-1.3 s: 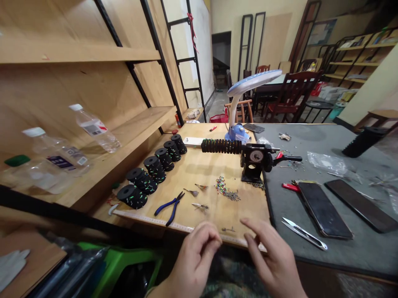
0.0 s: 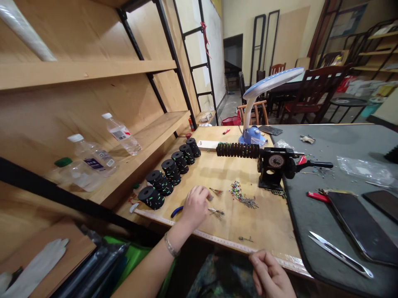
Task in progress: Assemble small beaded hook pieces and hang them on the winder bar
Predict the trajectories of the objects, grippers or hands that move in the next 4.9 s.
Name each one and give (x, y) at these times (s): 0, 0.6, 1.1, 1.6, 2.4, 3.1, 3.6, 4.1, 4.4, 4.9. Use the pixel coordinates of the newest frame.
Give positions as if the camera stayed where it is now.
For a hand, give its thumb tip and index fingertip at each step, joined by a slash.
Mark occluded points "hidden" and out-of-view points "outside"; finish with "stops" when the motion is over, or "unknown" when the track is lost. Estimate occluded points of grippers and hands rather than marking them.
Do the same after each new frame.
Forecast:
white-stemmed bundle of wire loops: (216, 212) (227, 258) (235, 268) (238, 269) (238, 273) (240, 274) (239, 276) (236, 269) stops
left hand: (203, 203)/(212, 200) (236, 249)/(226, 251) (245, 274)/(237, 280) (250, 278)/(237, 280) (252, 280)/(240, 286) (248, 269)/(242, 274) (243, 263)/(240, 272) (235, 261)/(235, 268) stops
right hand: (253, 254)/(250, 267) (248, 257)/(246, 268) (239, 266)/(242, 279) (240, 264)/(240, 272) (240, 269)/(240, 276) (244, 263)/(245, 275) (243, 264)/(245, 278) (238, 270)/(246, 286) (235, 273)/(244, 289) (235, 270)/(244, 287)

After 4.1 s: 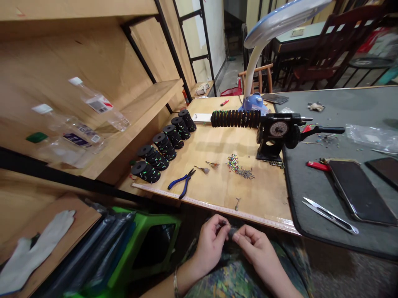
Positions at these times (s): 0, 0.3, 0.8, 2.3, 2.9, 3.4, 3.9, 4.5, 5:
white-stemmed bundle of wire loops: (228, 233) (228, 234) (228, 234) (226, 239) (224, 236) (217, 221) (219, 222) (222, 229) (225, 234)
thin line with beaded hook piece: (238, 203) (244, 206) (244, 205) (244, 205) (244, 206) (243, 212) (242, 211) (242, 208) (242, 212)
left hand: (230, 224)/(229, 229) (230, 224)/(229, 229) (228, 225)/(230, 229) (243, 253)/(234, 234) (232, 234)/(234, 237) (225, 218)/(227, 220) (232, 223)/(235, 223) (231, 228)/(233, 236) (230, 231)/(228, 220)
right hand: (232, 231)/(239, 243) (229, 234)/(237, 245) (229, 231)/(237, 243) (239, 223)/(242, 232) (237, 227)/(238, 234) (241, 234)/(245, 243) (243, 230)/(247, 240) (235, 231)/(230, 218) (237, 225)/(240, 234)

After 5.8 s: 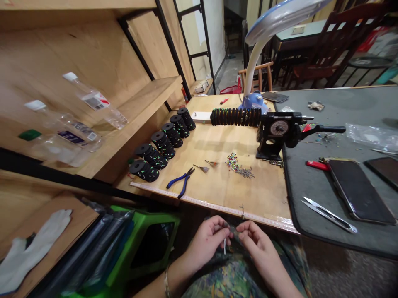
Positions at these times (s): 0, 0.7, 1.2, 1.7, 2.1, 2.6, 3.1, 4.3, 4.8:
white-stemmed bundle of wire loops: (225, 241) (226, 247) (226, 246) (227, 245) (222, 243) (218, 233) (217, 234) (219, 238) (220, 239)
right hand: (237, 230)/(238, 232) (233, 230)/(234, 233) (234, 229)/(235, 233) (233, 227)/(235, 233) (237, 230)/(239, 233) (236, 229)/(238, 235) (237, 235)/(243, 247) (235, 233)/(237, 240) (234, 232)/(234, 236)

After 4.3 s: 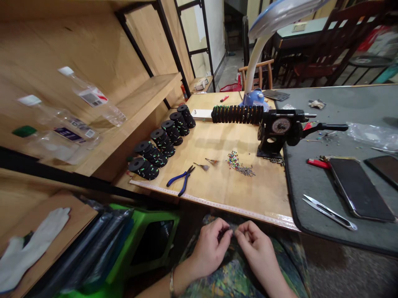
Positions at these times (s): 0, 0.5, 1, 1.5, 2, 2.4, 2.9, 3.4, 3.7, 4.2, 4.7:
white-stemmed bundle of wire loops: (221, 236) (221, 237) (222, 236) (226, 237) (224, 234) (226, 234) (224, 225) (219, 207) (217, 197) (214, 183) (214, 183)
left hand: (229, 231)/(230, 236) (230, 232)/(232, 237) (231, 234)/(233, 239) (244, 255)/(234, 236) (232, 236)/(233, 238) (235, 234)/(237, 237) (231, 222)/(235, 224) (220, 206)/(224, 212) (213, 192)/(218, 185) (248, 225)/(242, 228) (243, 212)/(234, 218)
right hand: (236, 231)/(238, 237) (235, 230)/(235, 233) (241, 222)/(244, 230) (241, 225)/(243, 234) (241, 224)/(243, 233) (239, 225)/(240, 233) (233, 240)/(237, 248) (238, 241)/(243, 248) (248, 231)/(249, 241) (246, 232)/(245, 239) (241, 232)/(242, 242)

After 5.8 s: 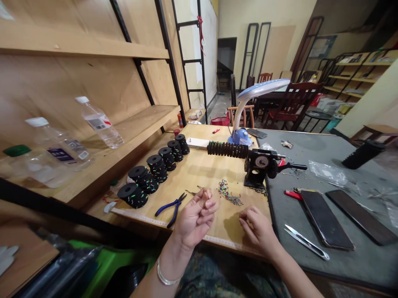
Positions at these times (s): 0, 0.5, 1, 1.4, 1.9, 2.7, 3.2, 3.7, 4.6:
grey bundle of wire loops: (192, 193) (192, 193) (192, 193) (192, 193) (195, 195) (215, 248) (217, 250) (217, 250) (212, 251)
left hand: (212, 199)/(207, 197) (208, 206)/(203, 211) (217, 234)/(220, 239) (202, 217)/(205, 220) (191, 195)/(196, 197) (221, 251)/(216, 256) (224, 255)/(215, 260) (226, 254)/(217, 259) (225, 253)/(219, 258)
right hand: (242, 218)/(240, 223) (242, 222)/(237, 223) (218, 244)/(214, 228) (220, 238)/(221, 247) (229, 231)/(228, 240) (223, 243)/(223, 253) (220, 247)/(220, 255) (223, 247)/(224, 257) (223, 247)/(224, 257)

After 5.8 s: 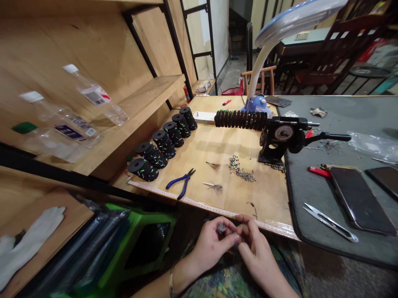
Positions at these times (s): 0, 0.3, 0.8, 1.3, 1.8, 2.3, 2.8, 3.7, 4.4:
left hand: (241, 236)/(236, 232) (238, 227)/(234, 231) (237, 230)/(231, 226) (240, 234)/(232, 238) (240, 231)/(232, 239) (239, 230)/(233, 235) (237, 227)/(230, 235) (230, 230)/(226, 234) (231, 231)/(226, 234)
right hand: (237, 238)/(235, 221) (236, 233)/(234, 222) (239, 226)/(241, 235) (236, 226)/(238, 236) (233, 228)/(234, 236) (235, 225)/(236, 233) (234, 227)/(236, 237) (228, 232)/(235, 247) (229, 230)/(236, 245)

